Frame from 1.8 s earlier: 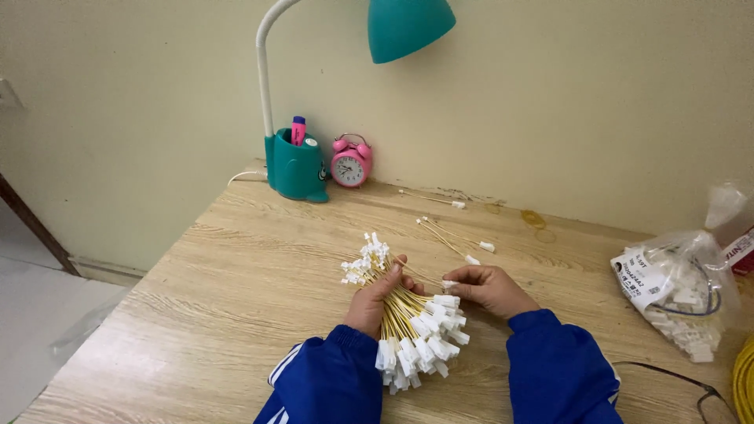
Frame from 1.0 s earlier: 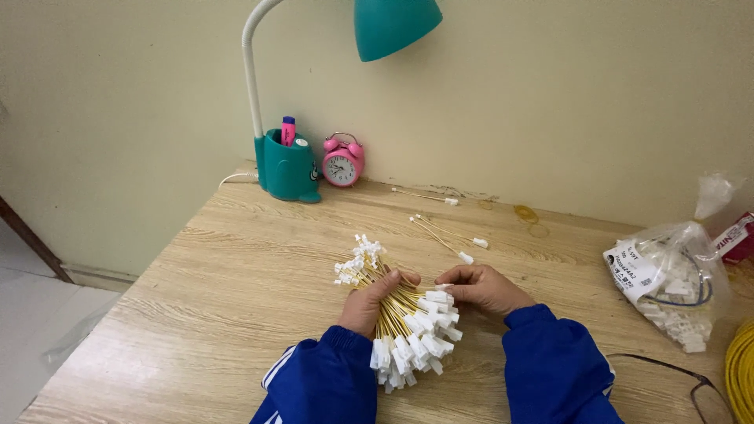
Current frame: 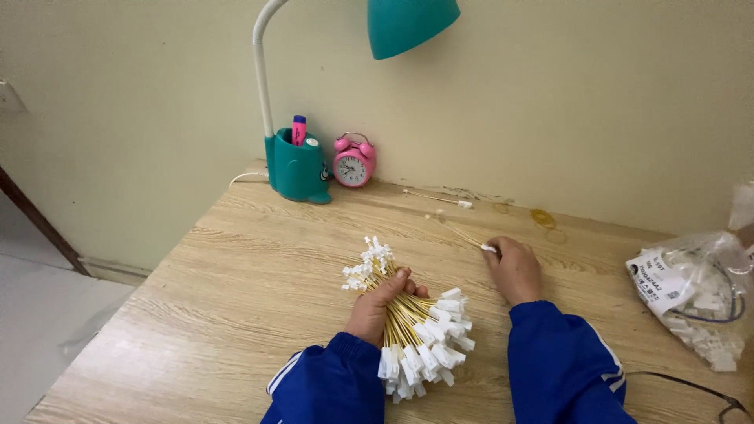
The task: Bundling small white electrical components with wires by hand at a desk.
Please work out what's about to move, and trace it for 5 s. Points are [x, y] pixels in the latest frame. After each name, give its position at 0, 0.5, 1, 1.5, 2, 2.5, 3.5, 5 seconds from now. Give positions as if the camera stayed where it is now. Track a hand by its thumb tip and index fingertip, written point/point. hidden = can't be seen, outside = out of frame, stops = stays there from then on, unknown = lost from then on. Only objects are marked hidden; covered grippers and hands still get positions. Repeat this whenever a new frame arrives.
bundle of yellow wires with white connectors: [405, 316] [402, 312] [407, 312] [407, 307] [410, 306] [412, 317] [435, 316] [419, 361]
short yellow wire with white connectors: [463, 236] [426, 278] hidden hidden hidden hidden hidden hidden
short yellow wire with white connectors: [468, 231] [429, 275] hidden hidden hidden hidden hidden hidden
short yellow wire with white connectors: [438, 198] [438, 198] [438, 198] [437, 196] [434, 191] [437, 285] hidden hidden
left hand: [406, 273]/[413, 275] [403, 268]/[410, 265] [402, 274]/[423, 271] [398, 270]/[407, 271] [408, 273]/[414, 268] [415, 276]/[428, 274] [461, 300]/[469, 275] [426, 253]/[403, 252]
right hand: [485, 252]/[489, 243] [448, 282]/[446, 272] [454, 302]/[447, 292] [479, 215]/[475, 204] [461, 216]/[459, 213] [475, 303]/[464, 295] [454, 246]/[434, 194] [445, 267]/[419, 222]

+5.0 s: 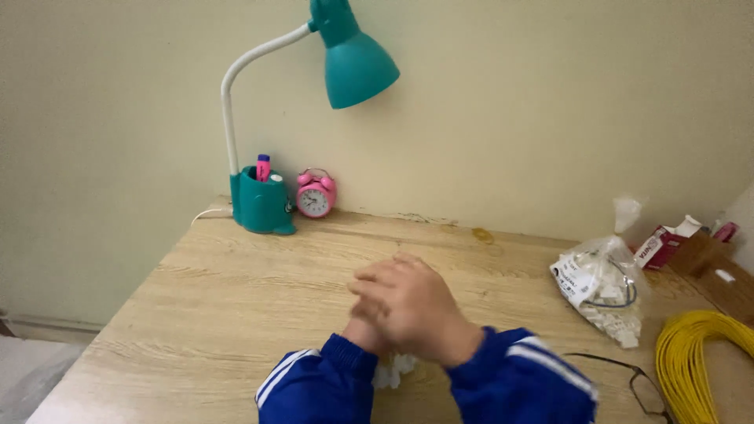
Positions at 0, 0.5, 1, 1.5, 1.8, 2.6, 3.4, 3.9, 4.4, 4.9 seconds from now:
bundle of yellow wires with white connectors: [395, 359] [413, 317] [361, 293] [372, 290] [363, 287] [365, 286] [369, 286] [370, 287] [413, 315] [410, 319]
yellow rubber band: hidden hidden hidden hidden hidden [452, 224] [451, 225] [443, 222] [452, 270] [499, 289]
left hand: [395, 265]/[375, 266] [430, 281]/[423, 262] [374, 254]/[367, 241] [378, 253]/[378, 273] [372, 257]/[371, 273] [376, 261]/[372, 265] [379, 262]/[373, 263] [384, 263]/[375, 266] [439, 290]/[435, 286] [435, 285]/[431, 285]
right hand: [413, 267]/[390, 235] [431, 230]/[398, 201] [514, 257]/[511, 254] [515, 262]/[515, 272] [501, 252]/[501, 259] [454, 230]/[455, 233] [455, 226]/[455, 227] [444, 224]/[452, 231] [439, 273]/[439, 290] [518, 286]/[511, 298]

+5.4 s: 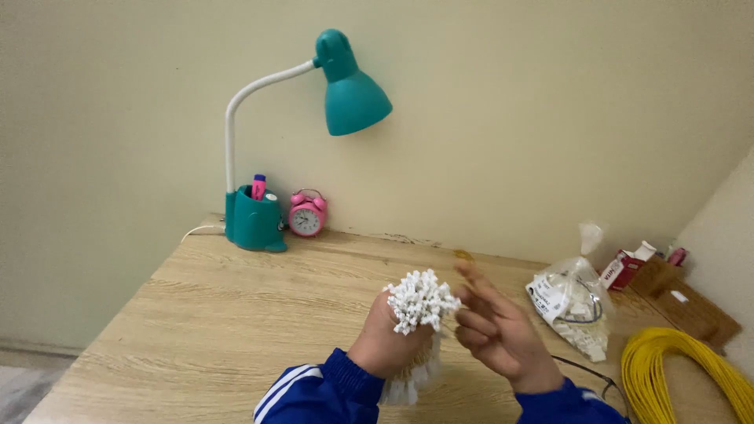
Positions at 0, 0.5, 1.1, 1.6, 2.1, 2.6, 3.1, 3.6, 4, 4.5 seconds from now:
bundle of yellow wires with white connectors: [417, 336] [424, 356] [411, 340] [369, 326] [404, 344] [405, 342] [409, 357] [423, 367] [422, 370] [429, 382]
yellow rubber band: [463, 299] [461, 301] [471, 294] [422, 329] [406, 322] [408, 315] [434, 334] [465, 348] [466, 352] [455, 365]
left hand: [435, 310]/[439, 315] [456, 328]/[447, 313] [438, 318]/[444, 310] [420, 311]/[415, 308] [429, 306]/[406, 310] [427, 314]/[415, 306] [419, 348]/[427, 313] [431, 360]/[428, 334] [423, 351]/[428, 353] [436, 364]/[443, 337]
right hand: [475, 282]/[459, 263] [466, 277]/[430, 276] [504, 279]/[445, 271] [409, 391]/[396, 335] [446, 361]/[449, 350] [472, 321]/[432, 304] [467, 324]/[436, 312] [478, 315]/[442, 307] [475, 320]/[439, 310] [469, 323]/[433, 317]

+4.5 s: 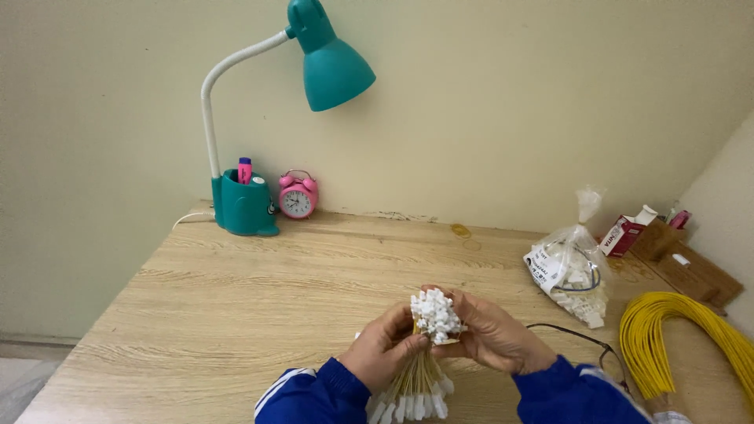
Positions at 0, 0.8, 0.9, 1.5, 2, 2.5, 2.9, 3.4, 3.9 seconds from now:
bundle of yellow wires with white connectors: [419, 357] [423, 364] [424, 365] [426, 360] [435, 340] [416, 393] [431, 386] [384, 340] [399, 356]
left hand: [426, 339]/[433, 312] [433, 347]/[420, 351] [437, 350]/[420, 351] [434, 338]/[433, 317] [440, 354]/[408, 283] [425, 350]/[454, 373] [444, 355]/[440, 346] [369, 312]/[402, 314] [385, 322]/[398, 319]
right hand: [457, 297]/[423, 293] [429, 358]/[415, 322] [421, 362]/[414, 323] [427, 324]/[423, 299] [411, 314]/[407, 288] [426, 365]/[405, 262] [408, 313]/[405, 298] [483, 276]/[467, 254] [492, 326]/[467, 281]

